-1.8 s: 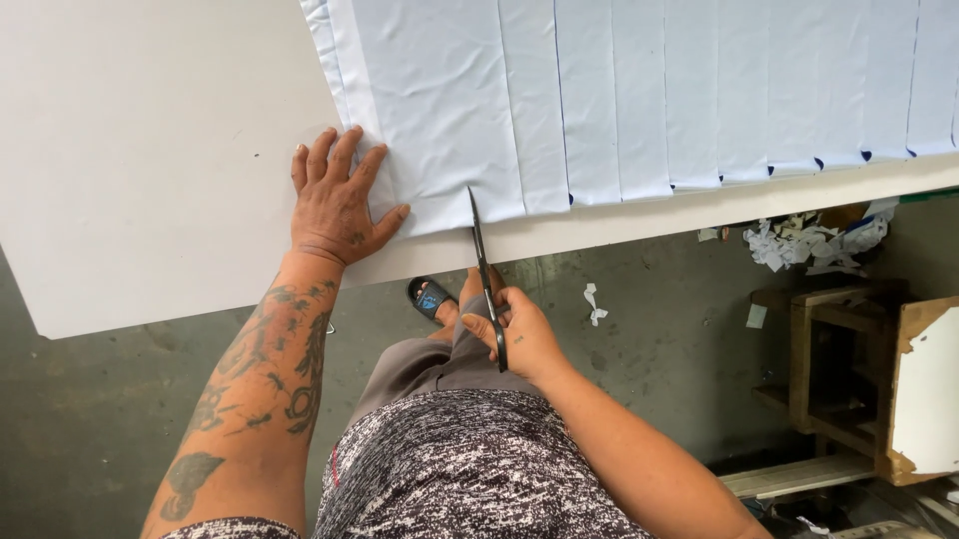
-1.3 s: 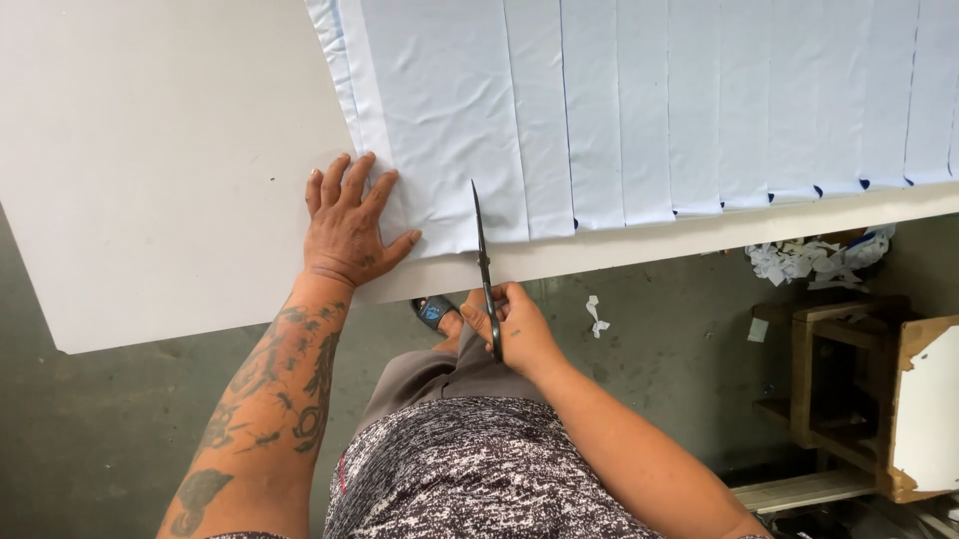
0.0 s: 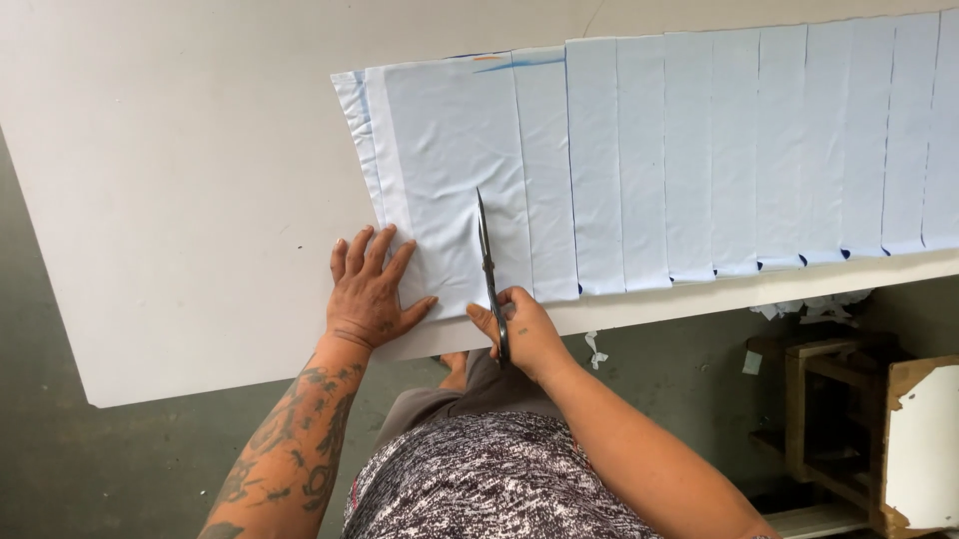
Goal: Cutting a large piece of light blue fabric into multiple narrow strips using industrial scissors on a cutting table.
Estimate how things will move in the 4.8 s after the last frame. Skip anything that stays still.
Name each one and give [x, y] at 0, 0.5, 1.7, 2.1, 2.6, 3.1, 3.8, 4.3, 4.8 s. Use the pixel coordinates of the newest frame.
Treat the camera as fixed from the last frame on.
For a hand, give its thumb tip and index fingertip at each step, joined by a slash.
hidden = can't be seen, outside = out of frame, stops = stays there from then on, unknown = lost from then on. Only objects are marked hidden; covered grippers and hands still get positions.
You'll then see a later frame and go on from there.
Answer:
large black tailor's scissors: [490, 274] [484, 241] [477, 174] [472, 154] [476, 123] [508, 388] [459, 367] stops
left hand: [431, 301]/[411, 242] [431, 302]/[411, 244] [434, 304]/[415, 248] [433, 300]/[412, 246] [434, 298]/[416, 242] [395, 283]/[398, 247] [414, 300]/[406, 252] stops
right hand: [463, 299]/[491, 306] [455, 266]/[486, 273] [448, 197]/[479, 216] [447, 180]/[475, 194] [451, 155]/[477, 163] [485, 433]/[510, 405] [433, 412]/[462, 391] [426, 399]/[457, 384] [432, 403]/[457, 389]

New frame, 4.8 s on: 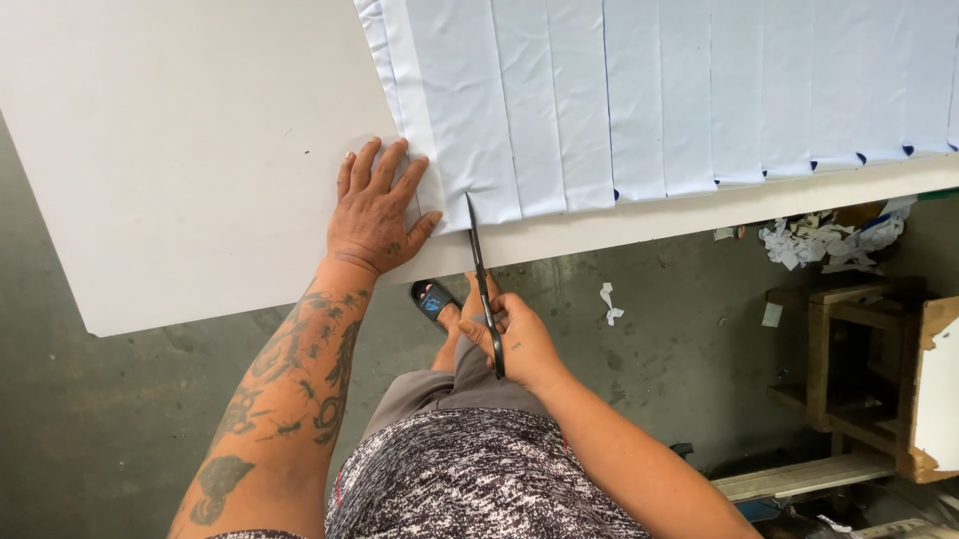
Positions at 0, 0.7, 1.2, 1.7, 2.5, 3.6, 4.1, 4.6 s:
large black tailor's scissors: [482, 281] [476, 250] [472, 226] [467, 195] [456, 141] [440, 59] [434, 30] outside
right hand: [460, 322]/[484, 313] [449, 288]/[478, 287] [441, 256]/[474, 261] [434, 221]/[467, 234] [425, 169]/[461, 182] [404, 73]/[443, 110] [401, 46]/[440, 82] [407, 25]/[441, 44]

